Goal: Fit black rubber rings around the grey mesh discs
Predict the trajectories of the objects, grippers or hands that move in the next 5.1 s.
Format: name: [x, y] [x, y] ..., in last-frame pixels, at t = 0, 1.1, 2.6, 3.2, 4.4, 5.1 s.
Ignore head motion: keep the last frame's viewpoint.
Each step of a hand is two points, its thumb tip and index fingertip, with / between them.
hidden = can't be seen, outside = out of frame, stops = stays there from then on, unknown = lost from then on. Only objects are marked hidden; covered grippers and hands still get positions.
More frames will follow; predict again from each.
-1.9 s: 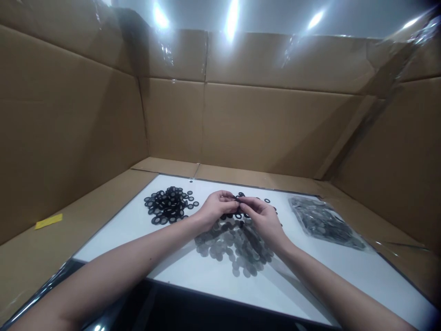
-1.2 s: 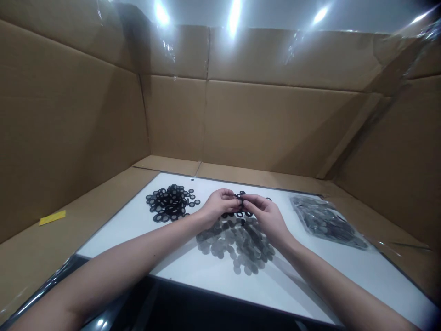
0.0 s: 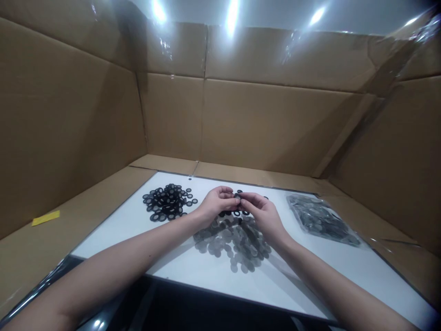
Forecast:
left hand: [239, 201]/[233, 193] [239, 199]/[241, 195] [239, 200]/[233, 194] [237, 200]/[232, 196] [240, 199]/[240, 196] [239, 198]/[240, 204]

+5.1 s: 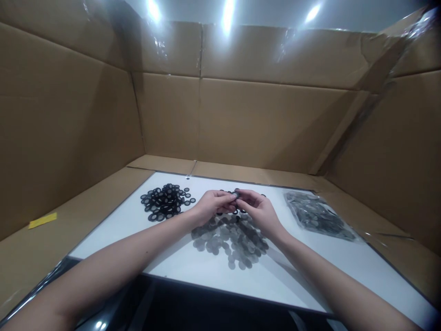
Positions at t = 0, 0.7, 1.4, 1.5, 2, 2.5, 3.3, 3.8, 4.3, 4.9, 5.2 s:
black rubber ring: hidden hidden hidden hidden hidden hidden [247, 196] [246, 196] [243, 198] [239, 200] [237, 202]
grey mesh disc: hidden hidden hidden hidden hidden hidden hidden hidden [237, 231] [236, 204] [235, 201]
left hand: [235, 197]/[237, 202] [235, 200]/[238, 204] [232, 194]/[239, 198] [234, 196]/[240, 199] [205, 199]/[204, 195] [222, 219]/[225, 215] [255, 270]/[273, 256] [238, 240]/[248, 235] [236, 236]/[242, 232] [236, 206]/[238, 204] [233, 201]/[235, 199]
right hand: [240, 201]/[236, 191] [240, 203]/[236, 194] [240, 203]/[236, 192] [239, 203]/[235, 192] [242, 204]/[237, 198] [247, 205]/[241, 202] [250, 197]/[247, 195] [248, 197]/[246, 196] [244, 199]/[242, 196] [243, 200]/[241, 194] [240, 201]/[237, 197]

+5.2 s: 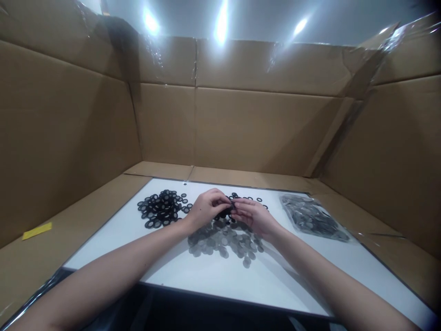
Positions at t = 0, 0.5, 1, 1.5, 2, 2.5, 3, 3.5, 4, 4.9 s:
left hand: [229, 205]/[232, 204] [232, 209]/[234, 203] [231, 207]/[229, 203] [231, 207]/[227, 199] [230, 204]/[226, 198] [231, 204]/[226, 201] [231, 204]/[226, 198] [231, 203]/[222, 200] [232, 205]/[226, 197] [234, 206]/[226, 197]

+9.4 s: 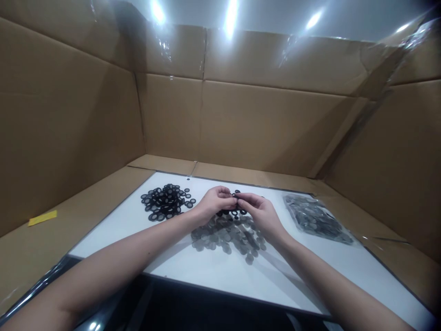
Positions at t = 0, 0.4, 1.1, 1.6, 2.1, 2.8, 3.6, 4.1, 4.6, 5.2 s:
black rubber ring: [236, 200] [236, 199] [236, 198] [235, 198] [236, 197] [235, 199] [236, 200] [235, 201] [235, 199] [196, 195]
grey mesh disc: [235, 200] [235, 200] [235, 199] [235, 198] [236, 197] [235, 199] [236, 200] [235, 201] [235, 199] [196, 195]
left hand: [239, 201]/[232, 195] [239, 200]/[232, 196] [237, 198]/[233, 196] [237, 199]/[230, 193] [238, 202]/[236, 193] [236, 204]/[239, 197] [238, 206]/[239, 197] [238, 206]/[236, 200] [239, 206]/[239, 196] [194, 201]/[198, 198]

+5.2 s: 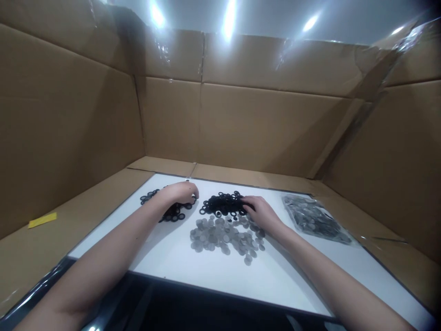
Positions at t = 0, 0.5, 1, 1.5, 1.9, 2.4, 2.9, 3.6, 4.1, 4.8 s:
black rubber ring: hidden [245, 203] [245, 199] [236, 202] stops
grey mesh disc: hidden hidden [233, 235] [232, 204] stops
left hand: [192, 202]/[197, 199] [228, 228]/[233, 221] [232, 238]/[236, 237] [232, 203]/[233, 204] [231, 201]/[231, 203] [232, 205]/[229, 197] stops
right hand: [245, 205]/[241, 200] [247, 206]/[244, 207] [245, 197]/[243, 202] [239, 200]/[237, 203] [237, 203]/[235, 202] [236, 204]/[235, 202] [237, 203]/[234, 199] [238, 202]/[234, 197] stops

